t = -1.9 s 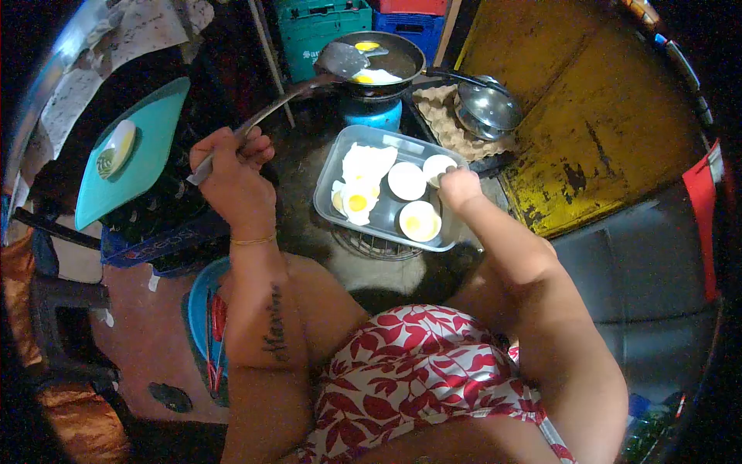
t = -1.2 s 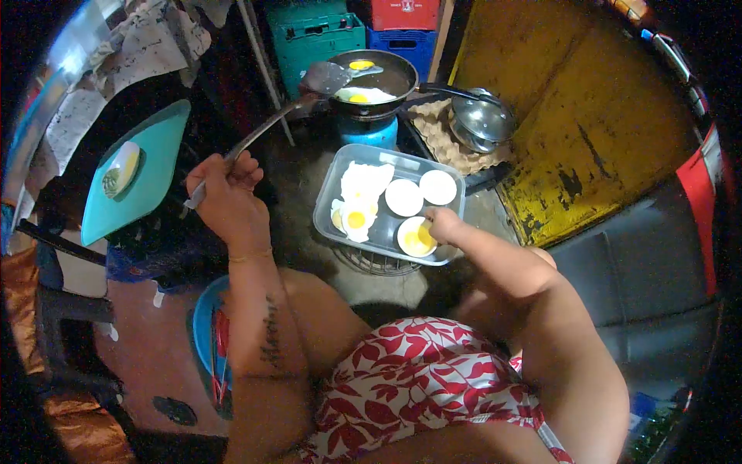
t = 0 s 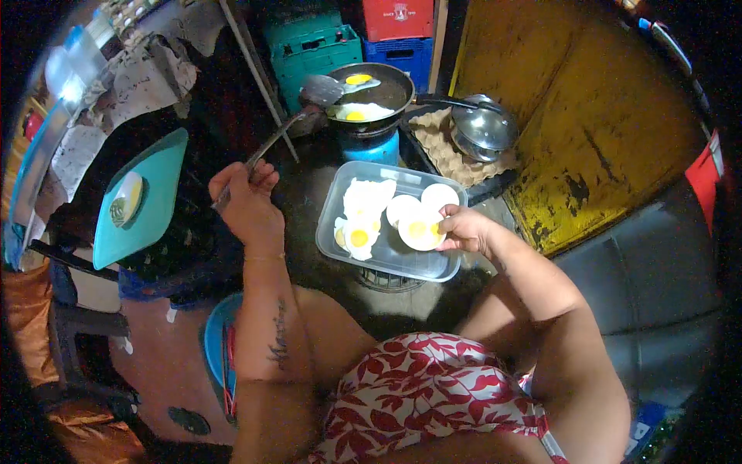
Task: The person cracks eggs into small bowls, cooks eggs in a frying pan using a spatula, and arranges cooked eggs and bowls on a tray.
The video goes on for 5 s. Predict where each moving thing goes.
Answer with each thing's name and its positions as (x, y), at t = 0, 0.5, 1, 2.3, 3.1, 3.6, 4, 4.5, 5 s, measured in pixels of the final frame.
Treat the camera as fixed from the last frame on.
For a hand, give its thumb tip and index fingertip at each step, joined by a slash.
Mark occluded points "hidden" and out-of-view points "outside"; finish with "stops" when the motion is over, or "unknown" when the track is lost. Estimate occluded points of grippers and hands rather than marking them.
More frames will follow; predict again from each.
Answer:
metal spatula: (279, 132) (333, 102) (345, 103) (361, 63) (350, 102) (345, 105) (311, 101) (349, 92) (390, 75)
small white bowl: (422, 229) (421, 222) (427, 218) stops
left hand: (237, 166)/(234, 169) (295, 107)/(292, 109) (298, 103)/(297, 105) (349, 75)/(345, 75) (300, 102)/(302, 104) (293, 110)/(294, 111) (256, 117)/(252, 118) (312, 93)/(302, 92) (386, 58)/(374, 56)
right hand: (435, 230)/(432, 217) (436, 222)/(433, 210) (441, 218)/(436, 207) (441, 214)/(435, 203) stops

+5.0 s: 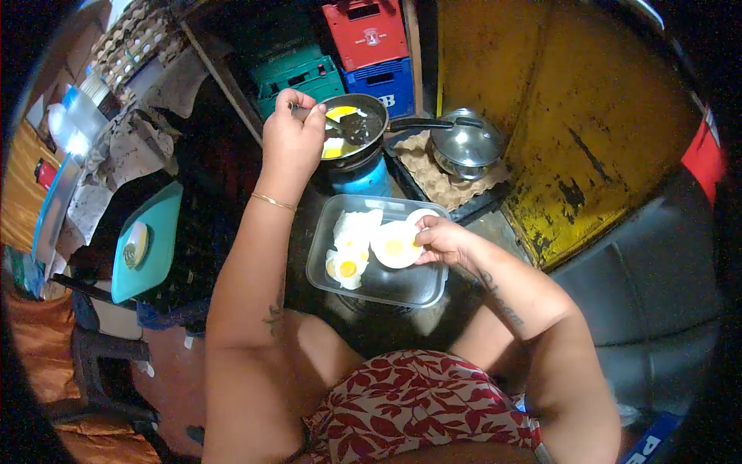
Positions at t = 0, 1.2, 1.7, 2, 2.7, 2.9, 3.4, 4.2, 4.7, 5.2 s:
metal spatula: (328, 123) (308, 130) (288, 149) (265, 153) (258, 159) (266, 158) (270, 152) stops
small white bowl: (397, 245) (396, 244) (397, 241) (399, 229) (375, 121) (373, 107) (376, 105) (376, 107) (377, 102) (355, 87)
left hand: (321, 108)/(310, 108) (303, 125)/(292, 125) (273, 145)/(264, 146) (253, 161)/(244, 161) (241, 176)/(235, 177) (255, 172)/(250, 174) stops
right hand: (412, 241)/(409, 232) (410, 239)/(407, 233) (412, 237)/(406, 231) (414, 228)/(407, 223) (394, 118)/(392, 119) (387, 102)/(385, 101) (386, 95)/(387, 99) (376, 98)/(388, 107) (370, 99)/(397, 93) (357, 99)/(372, 79)

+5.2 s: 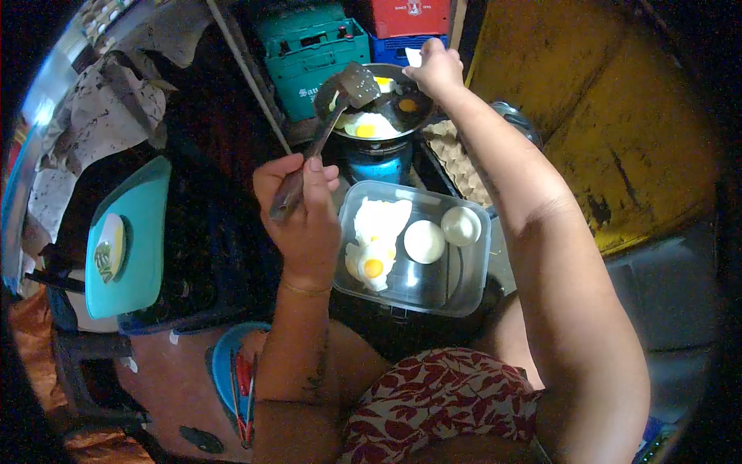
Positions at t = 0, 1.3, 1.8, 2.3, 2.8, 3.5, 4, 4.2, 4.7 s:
metal spatula: (326, 129) (295, 178) (217, 231) (145, 418) (226, 433) (267, 416) stops
small white bowl: (415, 58) (449, 278) stops
white egg: hidden hidden hidden (291, 414) (291, 414) (291, 414) (300, 373) (304, 354) (318, 301)
left hand: (311, 161)/(296, 158) (261, 186)/(253, 187) (177, 261)/(181, 251) outside/(134, 455) (210, 459)/(211, 458) (286, 408)/(279, 407) (299, 394)/(287, 396) (301, 393)/(287, 390) (255, 406)/(224, 385)
right hand: (411, 72)/(431, 53) (467, 266)/(457, 260) (463, 257)/(456, 247) (425, 267)/(424, 259) (423, 272)/(419, 258) (432, 268)/(428, 254) (436, 274)/(433, 261) (430, 277)/(425, 263) (275, 380)/(262, 394)

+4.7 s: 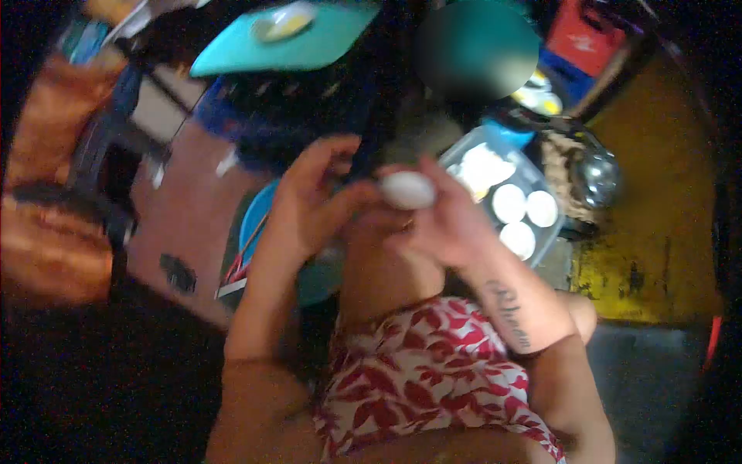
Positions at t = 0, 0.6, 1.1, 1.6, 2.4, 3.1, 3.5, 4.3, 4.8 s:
metal spatula: (241, 284) (281, 266) (293, 233) (327, 197) stops
white egg: (406, 189) (487, 220) (488, 223) (469, 236) (518, 207) (519, 210) (521, 210) hidden hidden
white egg: hidden hidden hidden hidden (307, 183) (591, 193) (552, 178) (536, 199) (529, 198)
left hand: (365, 184)/(351, 148) (281, 257)/(279, 254) (295, 246)/(293, 243) (302, 247)/(292, 239) (308, 189)/(292, 172) (573, 203)/(580, 172) (545, 170)/(547, 167) (526, 204)/(527, 191) (520, 203)/(523, 192)
right hand: (417, 163)/(384, 176) (463, 198)/(449, 195) (465, 202)/(453, 199) (482, 205)/(473, 203) (550, 196)/(542, 189) (566, 205)/(557, 195) (561, 203)/(555, 193) (525, 206)/(526, 195) (518, 206)/(523, 193)

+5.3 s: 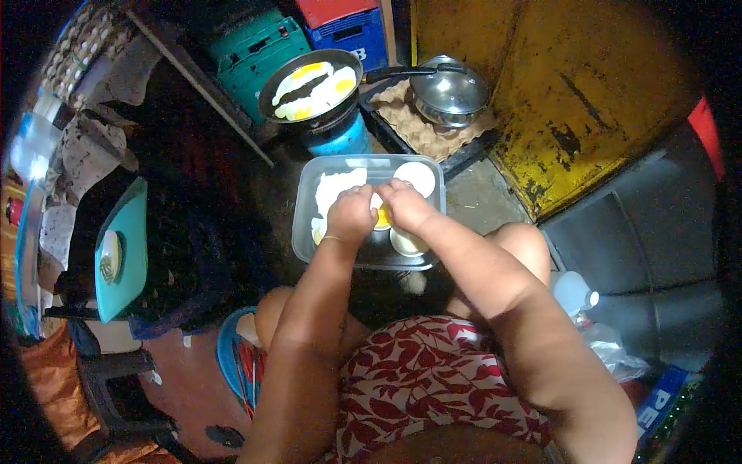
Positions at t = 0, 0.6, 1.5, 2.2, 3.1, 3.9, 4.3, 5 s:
white egg: hidden hidden (434, 183) hidden (396, 246) (393, 237) (404, 189) (416, 182)
white egg: (376, 202) (377, 198) (444, 169) hidden hidden hidden hidden hidden
white egg: (275, 393) (275, 393) (275, 393) (275, 393) (275, 393) (232, 363) (200, 335) (387, 161)
left hand: (373, 208)/(370, 193) (370, 206)/(362, 190) (341, 170)/(339, 169) (362, 183)/(360, 181) (246, 369)/(244, 367) (282, 378)/(278, 377) (202, 343)/(191, 331) (408, 176)/(381, 148)
right hand: (387, 203)/(378, 191) (392, 205)/(381, 183) (438, 199)/(436, 161) (603, 383)/(612, 368) (387, 226)/(380, 233) (390, 221)/(378, 224) (411, 171)/(389, 173) (422, 163)/(404, 166)

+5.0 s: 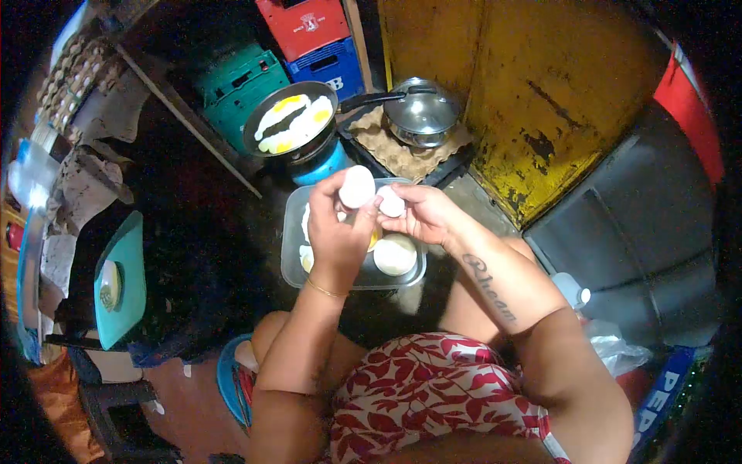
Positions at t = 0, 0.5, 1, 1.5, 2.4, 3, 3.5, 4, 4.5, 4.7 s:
white egg: (391, 203) (394, 197) (399, 181) hidden hidden hidden hidden hidden (412, 195) (415, 190)
white egg: (357, 187) (361, 189) (380, 180) (395, 191) (395, 193) (388, 190) (385, 187) (385, 186) (389, 170) (396, 165)
left hand: (377, 198)/(350, 175) (350, 183)/(358, 180) (382, 189)/(379, 173) (391, 198)/(389, 181) (388, 203)/(389, 184) (383, 203)/(385, 179) (379, 197)/(380, 173) (377, 198)/(378, 173) (389, 178)/(380, 151) (391, 182)/(377, 144)
right hand: (395, 185)/(378, 190) (385, 182)/(382, 182) (386, 194)/(384, 181) (400, 201)/(400, 187) (406, 193)/(403, 188) (402, 187)/(401, 184) (401, 182)/(399, 177) (403, 184)/(401, 177) (395, 181)/(392, 176) (404, 173)/(396, 168)

